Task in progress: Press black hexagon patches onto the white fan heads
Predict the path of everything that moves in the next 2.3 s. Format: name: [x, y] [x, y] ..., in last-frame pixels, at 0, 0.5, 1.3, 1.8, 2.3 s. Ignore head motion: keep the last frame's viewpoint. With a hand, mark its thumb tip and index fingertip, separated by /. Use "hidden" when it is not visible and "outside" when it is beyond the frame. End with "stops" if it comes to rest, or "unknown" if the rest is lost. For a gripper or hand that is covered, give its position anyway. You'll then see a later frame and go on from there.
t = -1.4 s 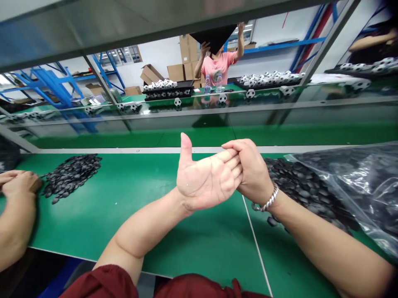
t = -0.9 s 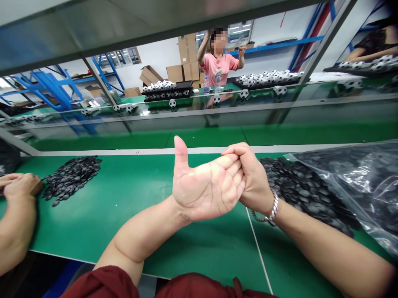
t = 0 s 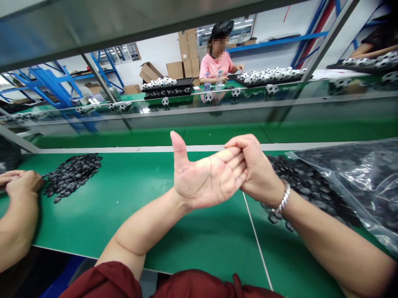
left hand: [176, 136]/[249, 144] [227, 180]/[214, 150] [212, 154]/[194, 134] [203, 155]/[200, 134] [211, 173]/[204, 137]
right hand: [226, 169]/[224, 149] [241, 169]/[254, 108] [216, 199]/[207, 153] [214, 208]/[200, 164] [217, 198]/[206, 155]

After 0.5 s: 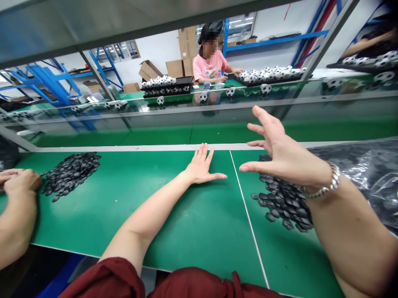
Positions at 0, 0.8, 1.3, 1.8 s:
left hand: [226, 179]/[213, 148] [212, 153]/[193, 133] [202, 154]/[199, 132] [210, 172]/[203, 135]
right hand: [240, 167]/[253, 107] [215, 198]/[206, 151] [213, 207]/[199, 162] [216, 197]/[205, 153]

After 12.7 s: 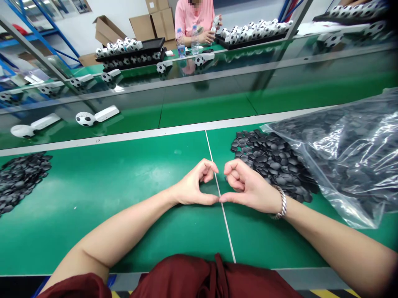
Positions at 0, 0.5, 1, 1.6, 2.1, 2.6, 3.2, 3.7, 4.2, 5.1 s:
left hand: [219, 201]/[217, 175] [220, 213]/[219, 183] [221, 210]/[219, 179] [222, 209]/[220, 177] [224, 212]/[223, 170] [224, 211]/[220, 159] [224, 213]/[218, 168] [224, 213]/[217, 172] [225, 210]/[216, 167] [170, 133]/[154, 123]
right hand: [219, 199]/[225, 177] [220, 207]/[225, 185] [220, 203]/[223, 180] [219, 204]/[223, 178] [221, 206]/[221, 174] [224, 213]/[218, 161] [221, 213]/[217, 165] [220, 212]/[216, 168] [220, 208]/[217, 166] [239, 176]/[235, 171]

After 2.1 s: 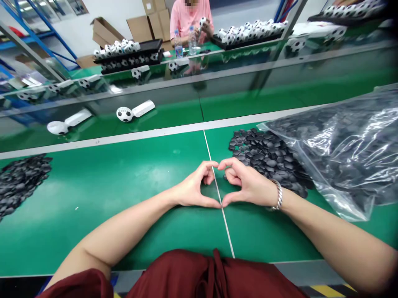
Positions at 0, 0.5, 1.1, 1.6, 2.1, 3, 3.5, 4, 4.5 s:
white soccer-ball handheld fan: [66, 124] [66, 124] [66, 124] [66, 124] [66, 124] [66, 124] [80, 141] [103, 169] hidden
left hand: [221, 207]/[221, 166] [222, 205]/[218, 155] [222, 207]/[216, 165] [222, 207]/[215, 168] [222, 204]/[214, 163] [168, 131]/[152, 121] unknown
right hand: [219, 201]/[219, 170] [222, 208]/[216, 158] [219, 207]/[214, 162] [218, 206]/[214, 164] [218, 203]/[215, 162] [236, 172]/[232, 167] [236, 166]/[231, 160] [237, 159]/[230, 157] [232, 157]/[227, 155]

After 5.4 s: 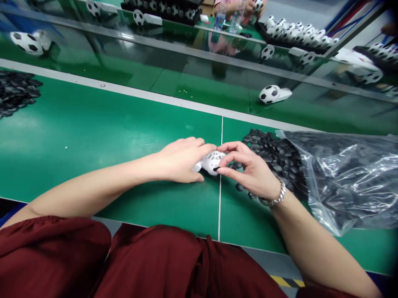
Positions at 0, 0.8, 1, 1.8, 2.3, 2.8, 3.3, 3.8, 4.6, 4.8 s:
white soccer-ball handheld fan: [208, 162] [202, 161] [201, 162] [205, 158] [205, 166] [160, 182] [160, 184] [189, 166] [225, 151] [225, 151]
black hexagon patch: [216, 169] [208, 170] [209, 168] [209, 168] [214, 165] [208, 166] [206, 166] [203, 167] [196, 159] [195, 159]
black hexagon patch: hidden hidden hidden hidden hidden hidden hidden hidden [230, 149] [223, 154]
left hand: [201, 175]/[214, 148] [208, 175]/[216, 150] [209, 171]/[215, 149] [211, 171]/[213, 149] [198, 164]/[214, 148] [195, 157]/[215, 146] [194, 157]/[216, 146] [208, 174]/[219, 146] [210, 167]/[215, 140] [209, 168]/[217, 142]
right hand: [218, 170]/[221, 169] [211, 173]/[219, 174] [209, 171]/[217, 154] [208, 171]/[214, 149] [227, 156]/[232, 153] unknown

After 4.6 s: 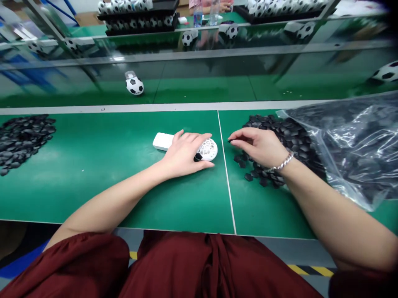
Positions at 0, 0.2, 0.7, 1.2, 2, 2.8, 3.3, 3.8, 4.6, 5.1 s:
black hexagon patch: [229, 141] [222, 148] [212, 157] [209, 157] [210, 157] [203, 161] [200, 162] stops
black hexagon patch: hidden hidden hidden hidden hidden hidden [226, 138] [215, 152] [211, 162] [211, 161]
left hand: [213, 163]/[213, 135] [212, 164]/[215, 137] [217, 162]/[213, 136] [212, 162]/[214, 138] [213, 160]/[213, 140] [214, 170]/[217, 143] [207, 169]/[215, 143] [200, 169]/[219, 148] [215, 174]/[219, 150] [218, 173]/[219, 149]
right hand: [232, 140]/[229, 140] [225, 149]/[223, 149] [216, 156]/[213, 157] [212, 157]/[210, 140] [212, 157]/[209, 141] [234, 135]/[231, 135] [229, 139]/[226, 138] [222, 152]/[213, 153] [217, 161]/[213, 161] [215, 160]/[212, 160]

